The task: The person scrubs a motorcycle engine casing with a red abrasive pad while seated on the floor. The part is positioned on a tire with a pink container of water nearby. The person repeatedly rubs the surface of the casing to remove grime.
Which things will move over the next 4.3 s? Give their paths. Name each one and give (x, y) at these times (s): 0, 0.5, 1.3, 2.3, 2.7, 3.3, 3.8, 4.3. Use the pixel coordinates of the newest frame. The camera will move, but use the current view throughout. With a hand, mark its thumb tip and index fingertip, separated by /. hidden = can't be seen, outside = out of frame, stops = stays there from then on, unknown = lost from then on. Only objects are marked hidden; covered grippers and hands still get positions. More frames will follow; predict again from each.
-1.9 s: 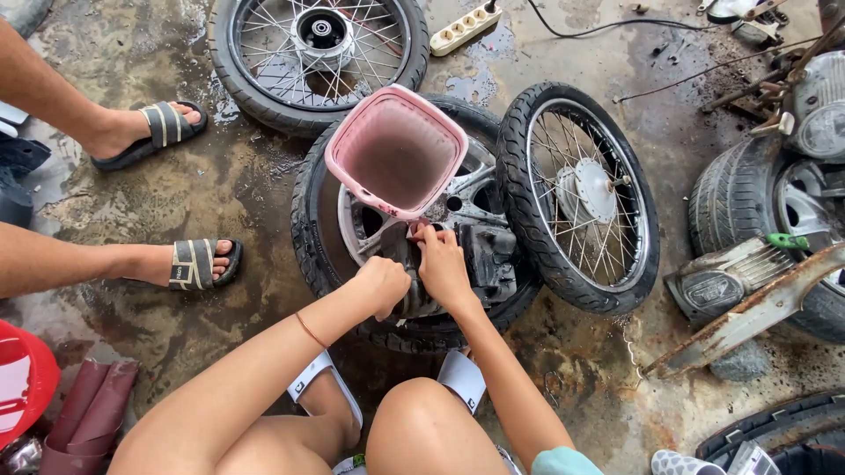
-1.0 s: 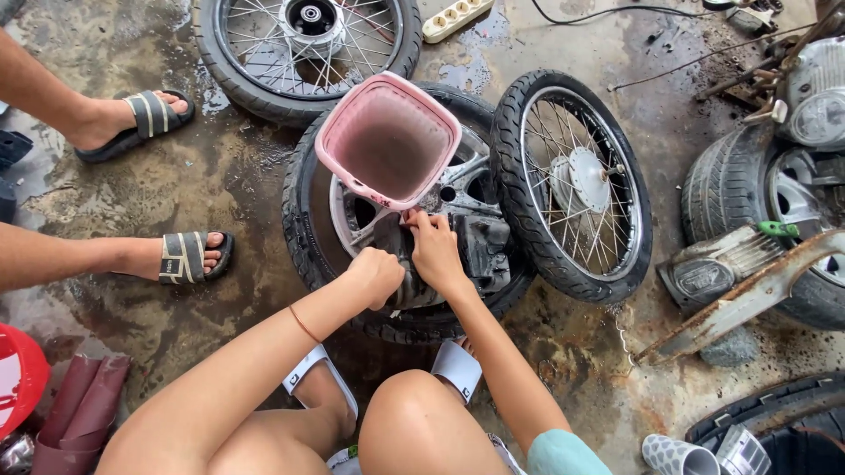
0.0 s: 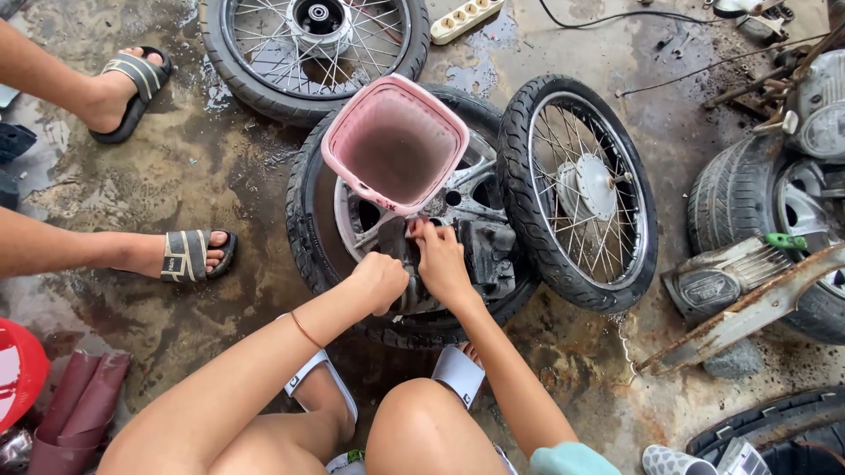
red abrasive pad: (415, 228) (415, 242) (419, 256) (417, 236) (426, 274) (433, 283) (419, 227) (445, 243)
right hand: (418, 244)/(416, 238) (421, 254)/(419, 251) (422, 272)/(423, 270) (418, 251)/(417, 249) (436, 289)/(431, 288) (441, 308)/(430, 287) (423, 241)/(420, 241) (458, 270)/(441, 249)

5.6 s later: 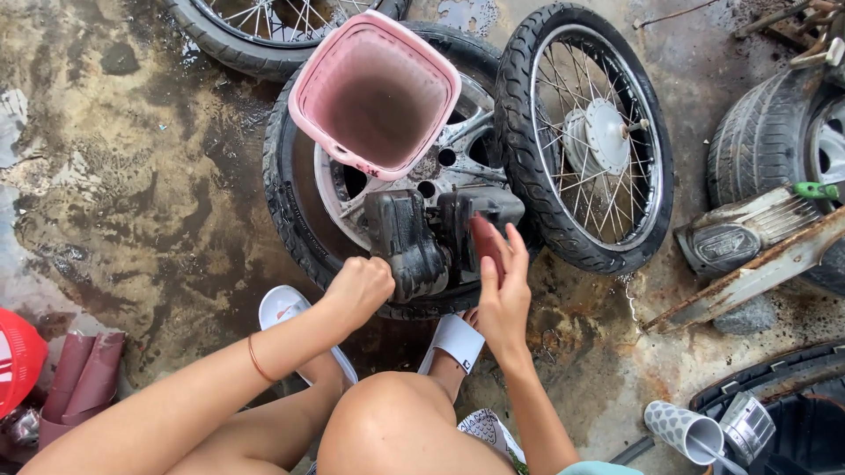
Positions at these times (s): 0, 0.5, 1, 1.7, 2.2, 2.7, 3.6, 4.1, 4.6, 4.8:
red abrasive pad: (486, 244) (449, 251) (404, 189) (406, 205) (407, 218) (398, 193) (402, 196) (408, 243) (399, 194) (400, 193)
left hand: (369, 284)/(371, 278) (370, 289)/(375, 273) (376, 259)/(376, 264) (371, 264)/(373, 263) (371, 268)/(370, 264) (372, 266)/(369, 263) (376, 265)/(370, 264) (377, 266)/(372, 266) (370, 266)/(367, 263) (367, 267)/(366, 261)
right hand: (490, 262)/(512, 227) (457, 281)/(457, 249) (412, 206)/(403, 197) (398, 121)/(389, 115) (425, 238)/(412, 225) (401, 215)/(397, 208) (404, 219)/(398, 203) (418, 259)/(407, 243) (401, 216)/(396, 203) (398, 216)/(395, 203)

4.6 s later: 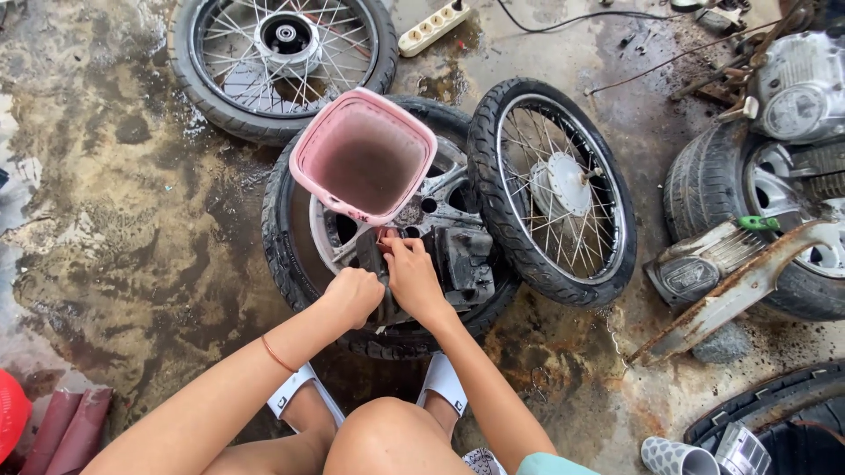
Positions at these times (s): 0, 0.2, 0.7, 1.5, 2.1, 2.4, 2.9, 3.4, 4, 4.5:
red abrasive pad: (387, 237) (387, 236) (390, 245) (387, 238) (390, 240) (395, 270) (397, 273) (389, 240) (393, 240) (396, 256)
right hand: (389, 257)/(384, 245) (386, 257)/(383, 245) (390, 267)/(388, 257) (387, 257)/(384, 245) (388, 259)/(385, 253) (404, 296)/(396, 287) (406, 298)/(396, 289) (389, 262)/(382, 251) (397, 259)/(391, 241) (403, 277)/(392, 262)

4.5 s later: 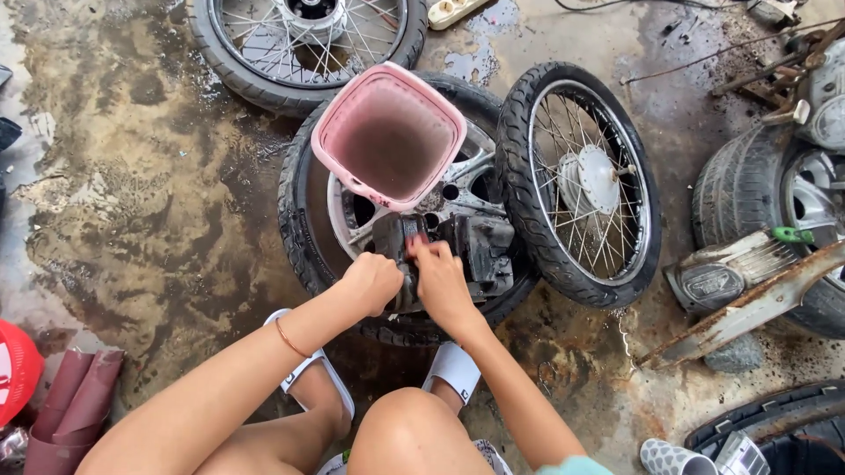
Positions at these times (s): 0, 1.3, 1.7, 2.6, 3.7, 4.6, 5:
red abrasive pad: (416, 244) (412, 227) (420, 263) (414, 227) (420, 205) (411, 258) (410, 251)
right hand: (421, 265)/(411, 250) (409, 245)/(410, 239) (427, 286)/(421, 275) (413, 249)/(411, 242) (427, 220)/(422, 214) (416, 275)/(410, 268) (415, 267)/(414, 261)

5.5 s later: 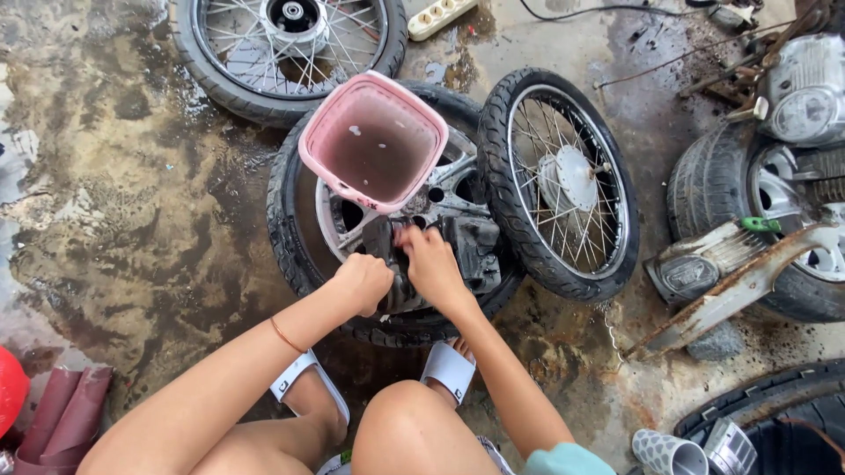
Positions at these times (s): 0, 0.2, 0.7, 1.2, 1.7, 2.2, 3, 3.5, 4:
red abrasive pad: (401, 236) (409, 260) (410, 255) (410, 250) (408, 247) (404, 226) (419, 235) (415, 229) (422, 244)
right hand: (407, 249)/(406, 245) (413, 280)/(411, 270) (423, 279)/(404, 270) (419, 275)/(404, 266) (421, 272)/(402, 259) (413, 248)/(398, 237) (421, 261)/(406, 243) (418, 252)/(402, 237) (425, 262)/(408, 250)

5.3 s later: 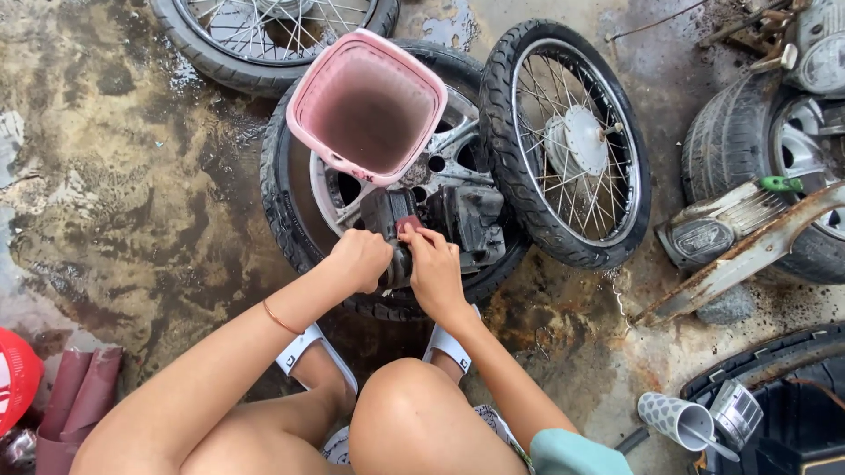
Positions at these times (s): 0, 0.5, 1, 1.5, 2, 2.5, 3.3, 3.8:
red abrasive pad: (408, 226) (408, 230) (449, 256) (444, 240) (406, 241) (414, 239) (392, 224) (392, 226)
dark grimy engine casing: (432, 230) (434, 239) (425, 239) (412, 215) stops
left hand: (370, 270)/(368, 265) (366, 276)/(365, 269) (361, 307)/(363, 275) (387, 296)/(374, 265) (400, 291)/(381, 258) (401, 292)/(383, 260) (326, 359)/(308, 367) (309, 337)/(320, 368)
right hand: (415, 248)/(401, 239) (413, 251)/(402, 241) (463, 255)/(457, 241) (434, 249)/(448, 232) (413, 255)/(408, 239) (419, 250)/(420, 241) (400, 231)/(397, 227) (401, 235)/(401, 229)

